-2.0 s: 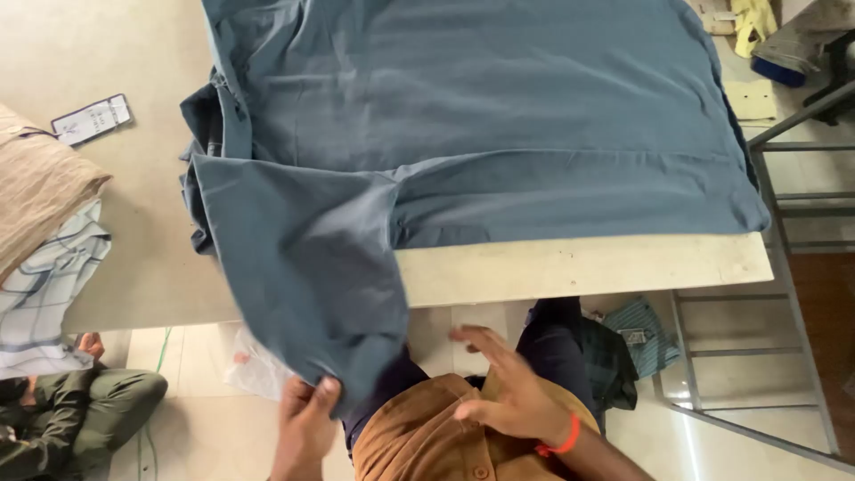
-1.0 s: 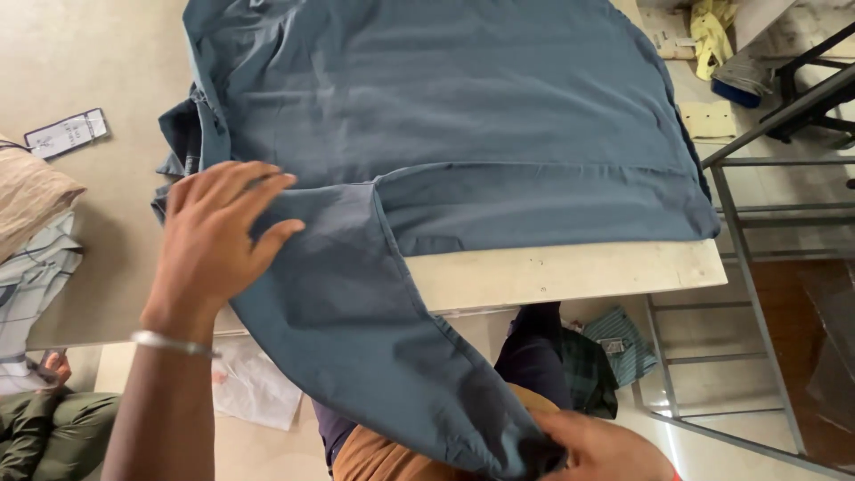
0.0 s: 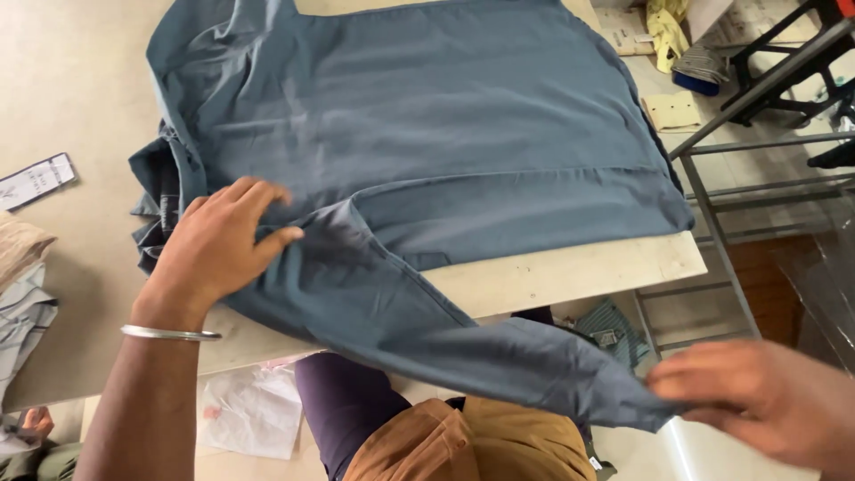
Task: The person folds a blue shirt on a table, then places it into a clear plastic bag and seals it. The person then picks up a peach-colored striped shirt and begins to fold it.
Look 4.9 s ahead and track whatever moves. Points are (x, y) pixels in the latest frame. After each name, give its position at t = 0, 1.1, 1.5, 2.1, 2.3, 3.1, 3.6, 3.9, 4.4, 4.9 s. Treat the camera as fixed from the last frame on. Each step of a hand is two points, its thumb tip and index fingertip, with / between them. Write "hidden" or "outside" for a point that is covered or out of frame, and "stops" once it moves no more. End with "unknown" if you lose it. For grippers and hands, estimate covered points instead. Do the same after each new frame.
blue long-sleeved shirt: (407, 147) (412, 166) (391, 153) (391, 144) (391, 144) (405, 140) (398, 144) (398, 149) (387, 161) (395, 155)
left hand: (298, 232)/(283, 201) (317, 170)/(311, 157) (322, 206)/(300, 177) (307, 183)/(292, 182) (330, 195)/(299, 164) (327, 181)/(333, 157) (350, 282)/(359, 243) (282, 250)/(236, 211) (164, 272)/(128, 239) (120, 237)/(107, 227)
right hand: (691, 411)/(646, 389) (733, 231)/(725, 188) (613, 199)/(644, 138) (651, 137)/(654, 100) (627, 155)/(654, 100) (614, 157)/(600, 123) (663, 203)/(623, 172) (664, 227)/(633, 188) (641, 252)/(629, 205) (642, 249)/(633, 203)

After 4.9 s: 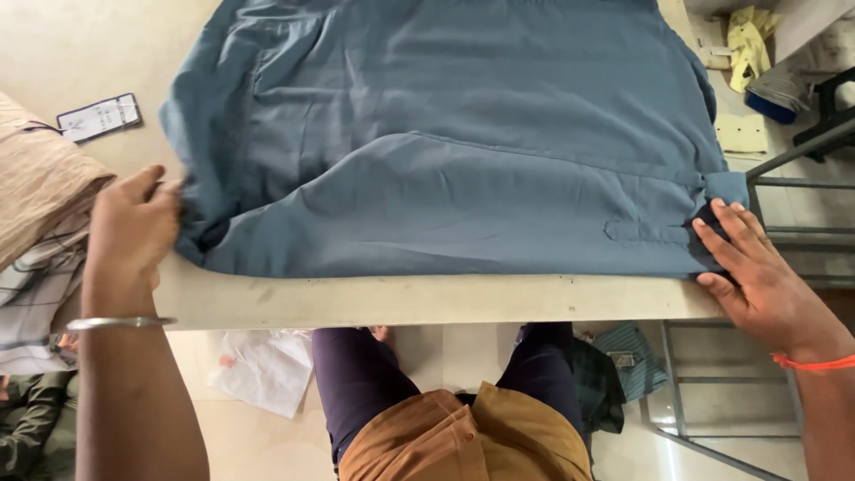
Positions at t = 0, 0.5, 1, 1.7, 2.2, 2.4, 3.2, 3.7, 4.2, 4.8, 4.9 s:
blue long-sleeved shirt: (454, 136) (457, 141) (449, 138) (441, 151) (442, 166) (472, 154) (450, 117) (404, 121) (483, 129) (535, 120) (504, 116)
left hand: (169, 176)/(157, 164) (197, 158)/(196, 159) (153, 133)/(91, 95) (367, 258)/(347, 197) (365, 279)/(346, 215) (367, 236)/(359, 173) (135, 85)/(169, 112) (84, 67)/(121, 86) (113, 68)/(139, 89) (127, 82)/(159, 102) (129, 84)/(160, 104)
right hand: (696, 277)/(696, 227) (693, 279)/(692, 228) (703, 282)/(701, 231) (617, 263)/(614, 206) (620, 292)/(613, 232) (619, 293)/(625, 231) (419, 234)/(387, 165) (239, 164)/(217, 112) (541, 68)/(536, 33) (591, 150)/(628, 108) (494, 207)/(492, 138)

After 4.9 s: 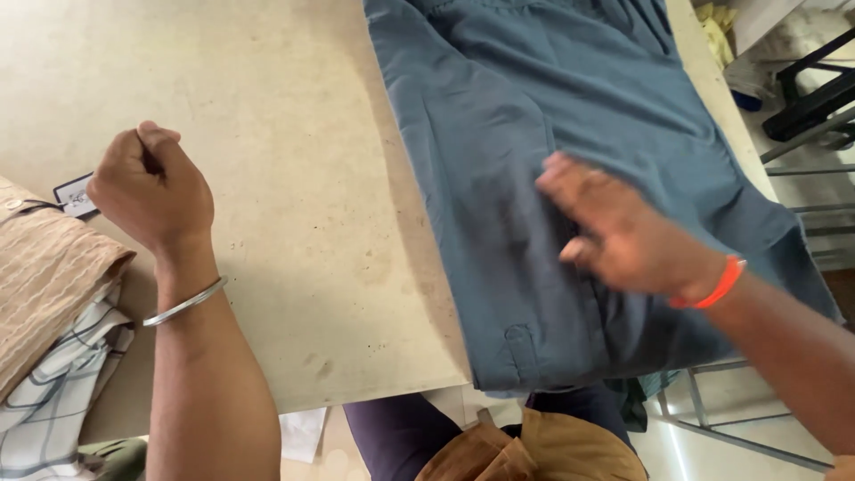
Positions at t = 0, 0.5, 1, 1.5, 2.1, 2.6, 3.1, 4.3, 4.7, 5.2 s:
blue long-sleeved shirt: (568, 147) (516, 156) (467, 142) (538, 208) (544, 222) (476, 196) (489, 228) (494, 216) (487, 220) (495, 232)
left hand: (143, 140)/(177, 158) (117, 146)/(158, 151) (134, 152)/(164, 148) (129, 141)/(161, 139) (120, 138)/(158, 148) (264, 285)/(230, 254) (354, 363)/(324, 306) (321, 225)/(275, 160) (380, 408)/(372, 345) (374, 400)/(379, 348)
right hand: (567, 242)/(552, 168) (417, 205)/(407, 149) (538, 94)/(545, 43) (636, 232)/(663, 185) (497, 245)/(483, 183) (447, 146)/(454, 82) (688, 196)/(707, 151) (721, 372)/(766, 282) (763, 400)/outside outside/(758, 430)

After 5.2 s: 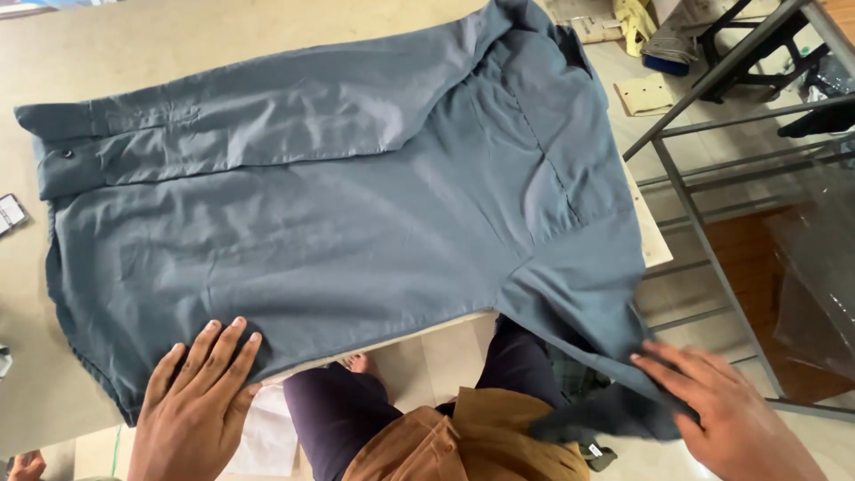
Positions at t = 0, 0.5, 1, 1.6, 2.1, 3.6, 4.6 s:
blue long-sleeved shirt: (354, 214) (354, 211) (337, 210) (332, 207) (326, 214) (335, 194) (335, 172)
left hand: (252, 383)/(252, 335) (215, 394)/(215, 361) (158, 413)/(164, 379) (125, 422)/(135, 390) (102, 437)/(112, 404) (126, 262)/(118, 257) (249, 233)/(224, 186)
right hand: (673, 416)/(640, 362) (517, 370)/(568, 300) (533, 311)/(580, 290) (625, 337)/(615, 316) (551, 377)/(579, 317) (555, 140)/(547, 130) (450, 185)/(435, 141)

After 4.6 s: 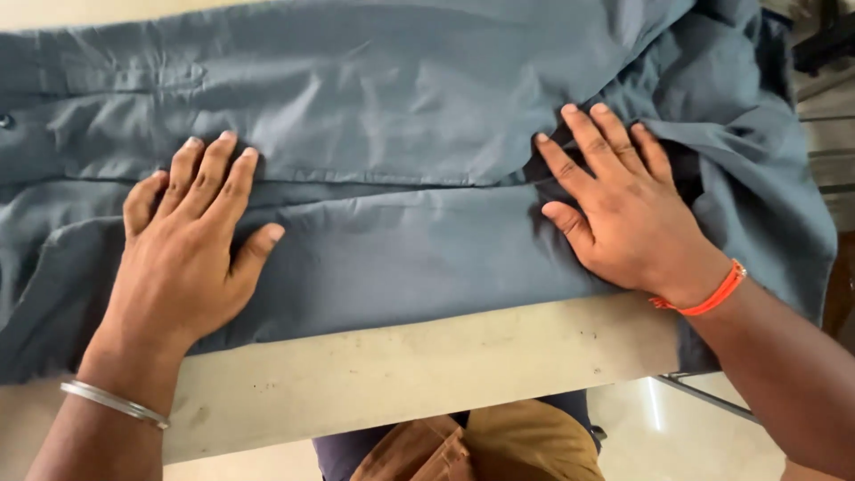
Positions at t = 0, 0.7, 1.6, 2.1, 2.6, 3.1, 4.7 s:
blue long-sleeved shirt: (401, 167) (396, 166) (406, 163) (443, 216) (430, 198) (420, 203) (439, 221)
left hand: (278, 231)/(250, 161) (237, 190)/(241, 196) (231, 187)/(158, 124) (203, 265)/(105, 194) (154, 258)/(71, 199) (160, 260)/(65, 204) outside/(472, 427)
right hand: (547, 208)/(540, 145) (567, 174)/(571, 176) (534, 193)/(546, 121) (565, 242)/(573, 157) (657, 183)/(691, 112) (661, 176)/(703, 105) unknown

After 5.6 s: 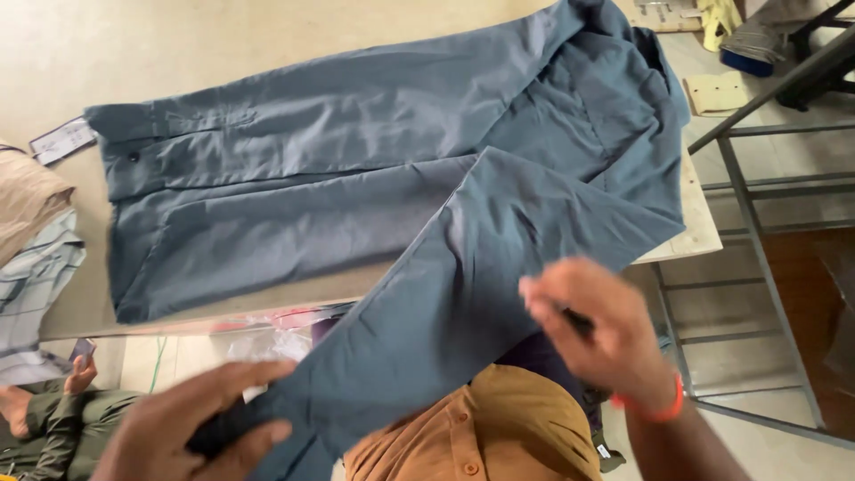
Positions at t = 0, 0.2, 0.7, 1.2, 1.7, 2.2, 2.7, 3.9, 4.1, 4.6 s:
blue long-sleeved shirt: (401, 171) (404, 173) (391, 154) (394, 145) (395, 157) (381, 157) (383, 167) (412, 134) (424, 141) (421, 142)
left hand: (275, 436)/(279, 373) (251, 320)/(266, 250) (222, 173)/(219, 141) (178, 212)/(161, 172) (156, 203)/(144, 184) (239, 244)/(203, 200) (356, 390)/(298, 325) (286, 375)/(269, 353) (329, 384)/(309, 352) (374, 385)/(339, 343)
right hand: (531, 303)/(526, 284) (473, 190)/(462, 138) (471, 119)/(467, 119) (427, 124)/(425, 44) (427, 173)/(427, 104) (423, 169)/(420, 109) (399, 145)/(403, 54) (394, 208)/(384, 152) (412, 224)/(391, 168) (517, 295)/(580, 231)

